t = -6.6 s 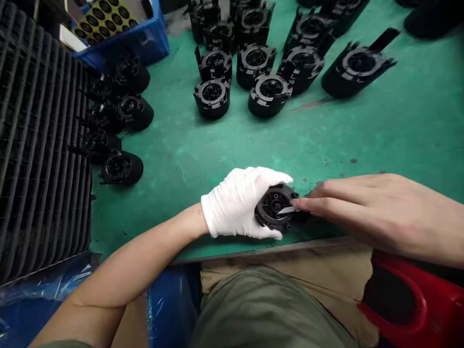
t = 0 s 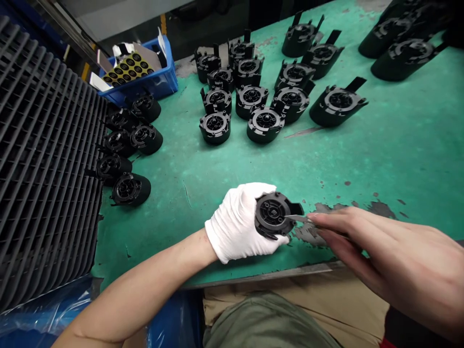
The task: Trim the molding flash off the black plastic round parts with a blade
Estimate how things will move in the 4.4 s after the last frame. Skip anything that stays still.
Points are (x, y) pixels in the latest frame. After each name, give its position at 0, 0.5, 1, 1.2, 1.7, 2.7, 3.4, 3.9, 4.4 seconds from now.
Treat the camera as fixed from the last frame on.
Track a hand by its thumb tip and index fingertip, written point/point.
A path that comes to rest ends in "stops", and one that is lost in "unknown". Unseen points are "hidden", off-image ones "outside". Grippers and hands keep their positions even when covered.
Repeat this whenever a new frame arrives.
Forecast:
black plastic round part: (273, 214) (276, 220) (275, 219) (275, 221) (275, 220) (275, 220) (276, 220) (275, 221) (277, 226)
metal trimming blade: hidden (295, 214) (286, 211) (285, 210) (286, 211) (286, 210) (291, 217) (292, 220) (293, 224)
left hand: (287, 244)/(275, 192) (281, 255)/(286, 191) (296, 267)/(277, 213) (300, 263)/(277, 217) (301, 259)/(277, 217) (299, 263)/(281, 212) (295, 264)/(285, 202) (296, 263)/(283, 200) (287, 262)/(295, 201)

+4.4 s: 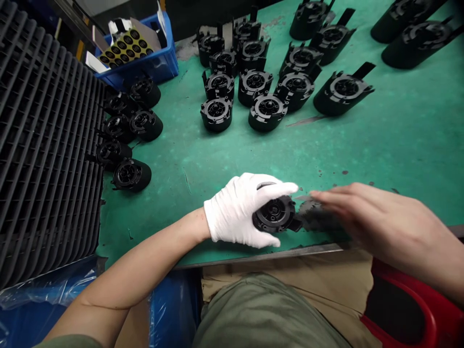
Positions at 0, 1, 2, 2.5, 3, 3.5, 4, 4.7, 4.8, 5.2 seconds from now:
black plastic round part: (274, 212) (277, 212) (277, 211) (276, 212) (276, 212) (277, 210) (277, 211) (271, 201) (270, 203) (278, 208)
metal trimming blade: (290, 210) (292, 217) (307, 217) (300, 211) (298, 209) (299, 210) (296, 209) (307, 212) (301, 208) (298, 211)
left hand: (282, 245)/(293, 189) (302, 250)/(281, 204) (291, 251)/(285, 191) (287, 251)/(284, 197) (285, 249)/(285, 194) (285, 249)/(286, 195) (287, 249)/(285, 200) (291, 245)/(270, 190) (290, 244)/(266, 184) (278, 239)/(289, 186)

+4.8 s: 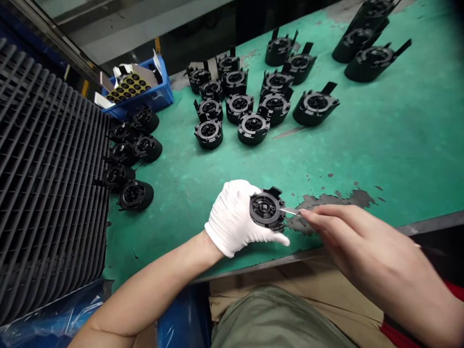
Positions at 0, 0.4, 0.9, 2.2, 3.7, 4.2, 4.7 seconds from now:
black plastic round part: (266, 210) (274, 214) (276, 222) (275, 225) (272, 212) (271, 215) (270, 215)
metal trimming blade: (294, 212) (291, 215) (297, 223) (296, 222) hidden (288, 221) (285, 221)
left hand: (290, 249)/(261, 192) (278, 245)/(281, 192) (286, 257)/(279, 192) (295, 265)/(274, 210) (292, 248)/(284, 189) (288, 253)/(277, 194) (288, 253)/(277, 195)
right hand: (325, 226)/(299, 213) (334, 229)/(298, 214) (345, 244)/(302, 224) (318, 233)/(304, 221) unknown

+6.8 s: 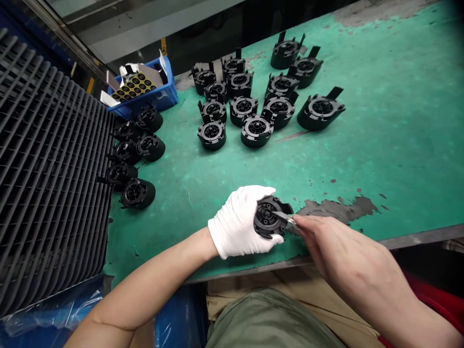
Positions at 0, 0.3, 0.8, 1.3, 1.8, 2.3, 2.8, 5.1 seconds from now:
black plastic round part: (270, 216) (273, 224) (273, 227) (272, 225) (270, 218) (270, 218) (270, 219) (243, 203)
metal trimming blade: (289, 218) (310, 220) (291, 226) (291, 227) (289, 226) (287, 223) (286, 224) (330, 220)
left hand: (276, 240)/(275, 190) (264, 248)/(288, 195) (281, 268)/(288, 201) (282, 266)/(287, 201) (292, 258)/(272, 202) (291, 258)/(271, 200) (289, 259)/(270, 198) (254, 235)/(230, 181)
right hand: (305, 232)/(289, 220) (324, 229)/(310, 216) (318, 235)/(292, 228) (324, 230)/(291, 227) (297, 242)/(293, 233) (296, 239)/(292, 233) (304, 243)/(292, 236) (330, 227)/(325, 212)

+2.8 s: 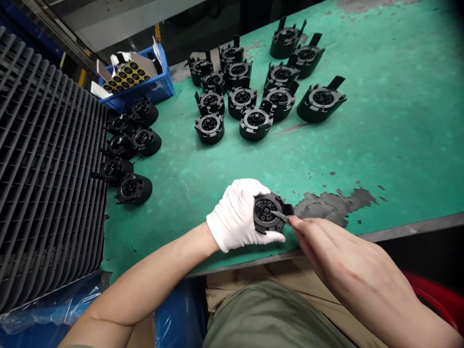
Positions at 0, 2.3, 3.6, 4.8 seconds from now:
black plastic round part: (269, 213) (242, 197) (236, 197) (218, 236)
metal trimming blade: (285, 217) (329, 212) (299, 201) (241, 240)
left hand: (287, 251)/(269, 192) (252, 228)/(229, 176) (226, 202)/(223, 182) (233, 261)/(219, 203)
right hand: (303, 235)/(291, 228) (328, 220)/(324, 205) (307, 215)/(294, 203) (268, 245)/(246, 242)

